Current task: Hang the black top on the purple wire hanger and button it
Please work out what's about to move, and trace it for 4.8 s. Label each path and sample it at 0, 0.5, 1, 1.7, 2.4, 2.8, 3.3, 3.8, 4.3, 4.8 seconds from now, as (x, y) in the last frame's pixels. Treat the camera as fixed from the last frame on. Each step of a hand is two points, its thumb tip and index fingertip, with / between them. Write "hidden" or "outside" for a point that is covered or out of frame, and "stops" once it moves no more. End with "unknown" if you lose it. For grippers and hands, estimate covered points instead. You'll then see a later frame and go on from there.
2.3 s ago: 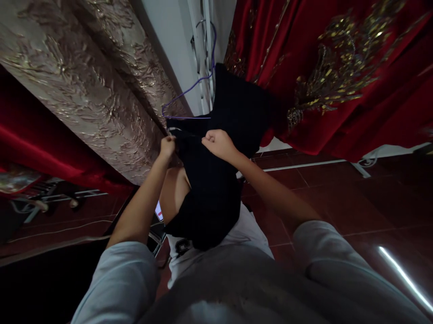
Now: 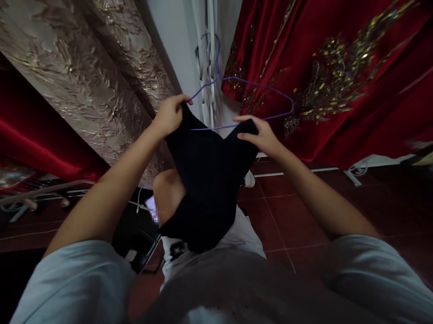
black top: (210, 178) (222, 156) (221, 153) (205, 179) (205, 160) (212, 154) stops
purple wire hanger: (222, 93) (213, 77) (214, 79) (182, 98) (183, 81) (201, 72) (205, 87) stops
left hand: (188, 104)/(192, 103) (186, 88)/(182, 92) (189, 91)/(190, 85) (188, 121)/(192, 116) (177, 104)/(175, 95) (200, 149)/(197, 146) (214, 164)/(209, 166) (217, 176)/(213, 172) (217, 176)/(214, 171) (221, 175)/(223, 175)

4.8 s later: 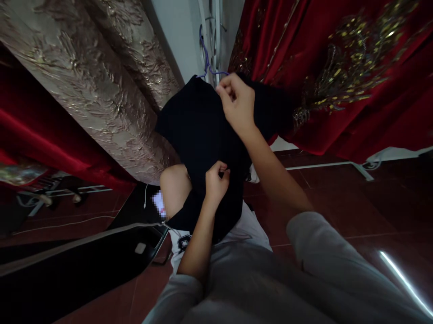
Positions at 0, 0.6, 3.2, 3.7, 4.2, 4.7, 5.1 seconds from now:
black top: (216, 151) (218, 155) (211, 175) (212, 171) (226, 147) (225, 142) (215, 180)
purple wire hanger: (210, 76) (210, 76) (210, 76) (217, 82) (211, 70) (200, 66) (182, 101)
left hand: (226, 171)/(228, 171) (216, 99)/(213, 104) (166, 142)/(161, 147) (185, 100)/(183, 98) (179, 77)/(181, 83) (182, 97)/(174, 97) (196, 108)/(196, 108)
right hand: (215, 92)/(218, 100) (216, 99)/(220, 105) (226, 119)/(226, 122) (242, 117)/(240, 118) unknown

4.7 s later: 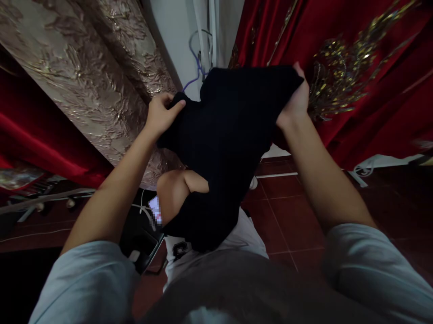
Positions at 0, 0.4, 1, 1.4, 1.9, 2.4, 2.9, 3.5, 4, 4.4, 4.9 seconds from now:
black top: (222, 148) (212, 186) (207, 157) (206, 152) (208, 158) (208, 157) (215, 155) (217, 153) (217, 165) (217, 169) (215, 188)
purple wire hanger: (199, 79) (181, 112) (225, 74) (226, 67) (214, 81) (218, 90) stops
left hand: (182, 105)/(174, 105) (194, 117)/(194, 116) (163, 123)/(175, 126) (160, 130)/(174, 126) (187, 151)/(178, 143) (188, 169)/(183, 163) (221, 179)/(222, 174) (225, 170)/(225, 168) (215, 103)/(217, 104) unknown
right hand: (275, 63)/(254, 85) (219, 148)/(217, 125) (245, 126)/(255, 97) (252, 120)/(262, 87) (254, 122)/(250, 87) (216, 164)/(220, 165) (219, 173)/(225, 185) (229, 96)/(225, 113) (222, 120)/(226, 129) (208, 143)/(214, 149) (221, 162)/(232, 149)

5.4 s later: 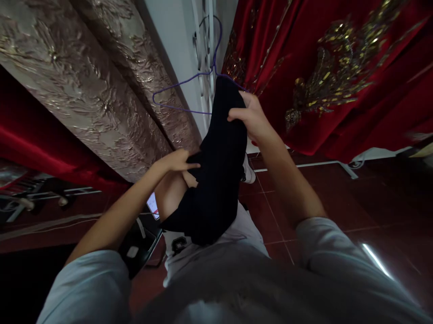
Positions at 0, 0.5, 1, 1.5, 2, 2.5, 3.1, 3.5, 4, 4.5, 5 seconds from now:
black top: (216, 176) (215, 175) (215, 170) (217, 163) (220, 156) (210, 171) (201, 173) (209, 157) (208, 147) (213, 154) (213, 151)
purple wire hanger: (209, 83) (209, 83) (217, 84) (215, 80) (213, 75) (193, 85) (170, 107) (187, 78) (189, 53) (201, 75) (201, 75)
left hand: (201, 165)/(196, 163) (170, 147)/(168, 148) (186, 98)/(189, 96) unknown
right hand: (224, 115)/(228, 110) (231, 114)/(239, 124) (249, 120)/(254, 97) unknown

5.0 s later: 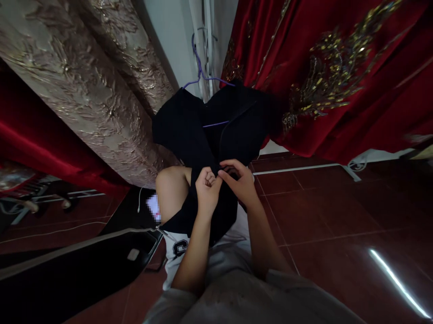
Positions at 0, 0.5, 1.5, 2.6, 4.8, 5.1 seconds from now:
black top: (213, 153) (215, 152) (209, 156) (216, 145) (215, 167) (207, 166)
left hand: (223, 173)/(217, 174) (218, 173)/(212, 180) (212, 108)/(212, 113) unknown
right hand: (220, 172)/(220, 165) (216, 164)/(218, 172) (213, 109)/(224, 122) (210, 154)/(211, 161) (227, 115)/(234, 122) (227, 131)/(222, 126)

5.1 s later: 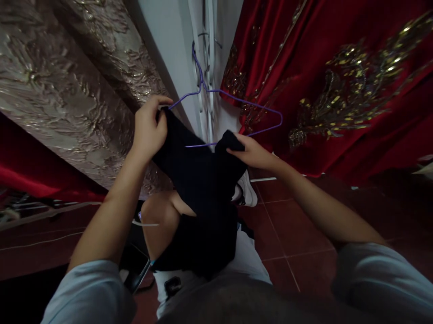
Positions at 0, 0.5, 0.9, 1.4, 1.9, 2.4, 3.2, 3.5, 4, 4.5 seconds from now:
black top: (206, 189) (215, 172) (211, 175) (224, 157) (202, 217) (201, 176) (207, 176) (210, 174) (212, 169) (208, 172)
purple wire hanger: (208, 103) (200, 93) (195, 94) (170, 76) (192, 158) (233, 78) (217, 95) stops
left hand: (168, 115)/(171, 108) (147, 104)/(147, 104) (154, 111)/(152, 112) (162, 105)/(162, 106) (216, 147)/(215, 144) (151, 141)/(173, 141) (177, 181)/(178, 174) (184, 186)/(169, 178) (218, 195)/(219, 195) (220, 193)/(220, 191)

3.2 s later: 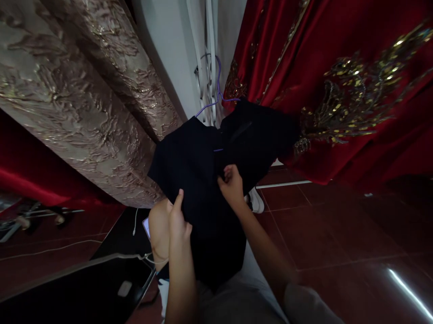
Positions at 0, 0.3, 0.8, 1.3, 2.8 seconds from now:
black top: (211, 184) (214, 182) (216, 177) (212, 180) (226, 180)
left hand: (182, 190)/(183, 182) (188, 195)/(174, 186) (222, 203)/(223, 204) (224, 202)/(224, 199) (192, 161)/(191, 160)
right hand: (220, 178)/(224, 173) (220, 198)/(222, 207) (223, 194)/(229, 210) (231, 145)/(232, 158) (235, 180)/(233, 188)

